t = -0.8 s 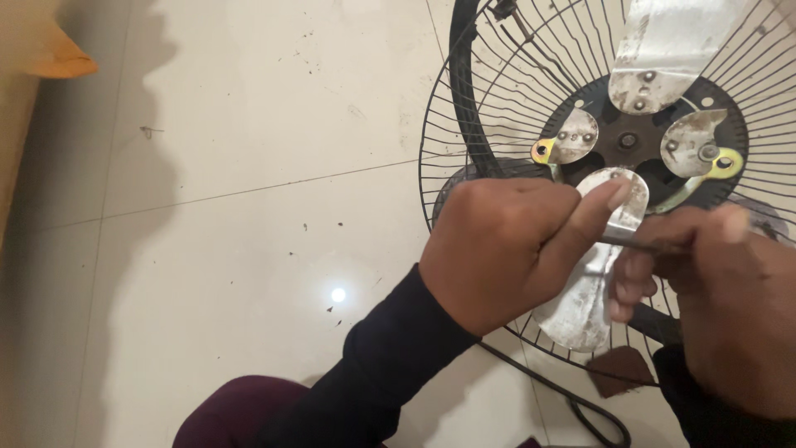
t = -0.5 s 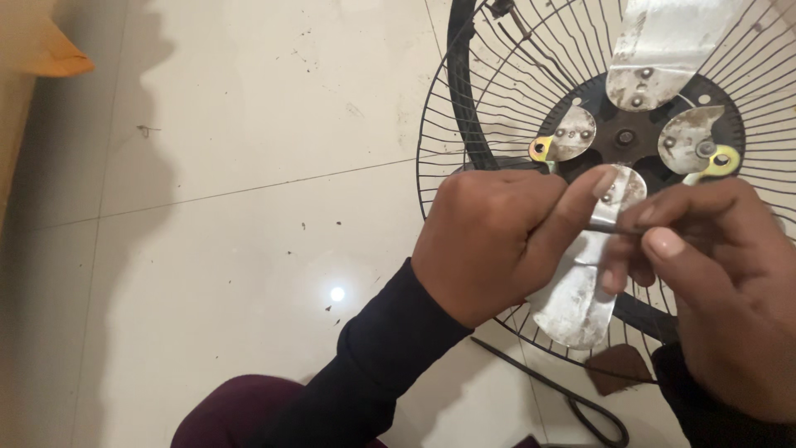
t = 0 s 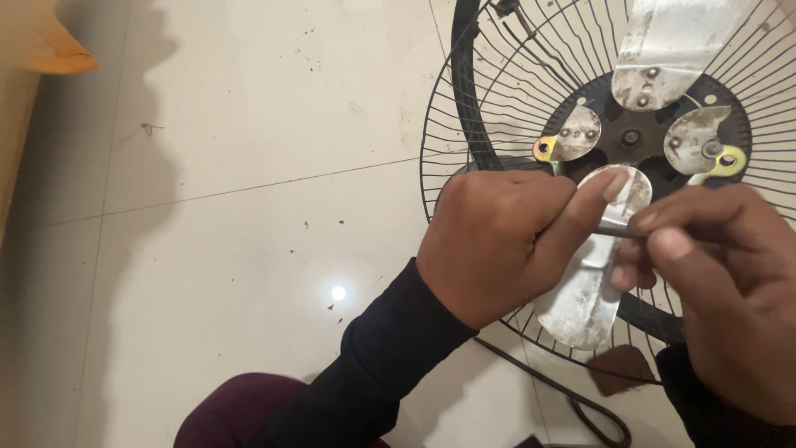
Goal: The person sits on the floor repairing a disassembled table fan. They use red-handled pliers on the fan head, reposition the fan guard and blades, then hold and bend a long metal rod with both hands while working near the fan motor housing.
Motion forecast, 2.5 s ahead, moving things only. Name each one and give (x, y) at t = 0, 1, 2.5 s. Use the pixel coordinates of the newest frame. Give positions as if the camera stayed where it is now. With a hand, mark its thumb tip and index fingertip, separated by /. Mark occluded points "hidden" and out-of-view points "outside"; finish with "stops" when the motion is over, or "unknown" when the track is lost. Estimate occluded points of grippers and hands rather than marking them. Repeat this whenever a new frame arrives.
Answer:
left hand: (600, 196)/(612, 191) (609, 199)/(604, 206) (613, 193)/(599, 205)
right hand: (677, 231)/(649, 234) (724, 215)/(651, 248) (676, 240)/(668, 216)

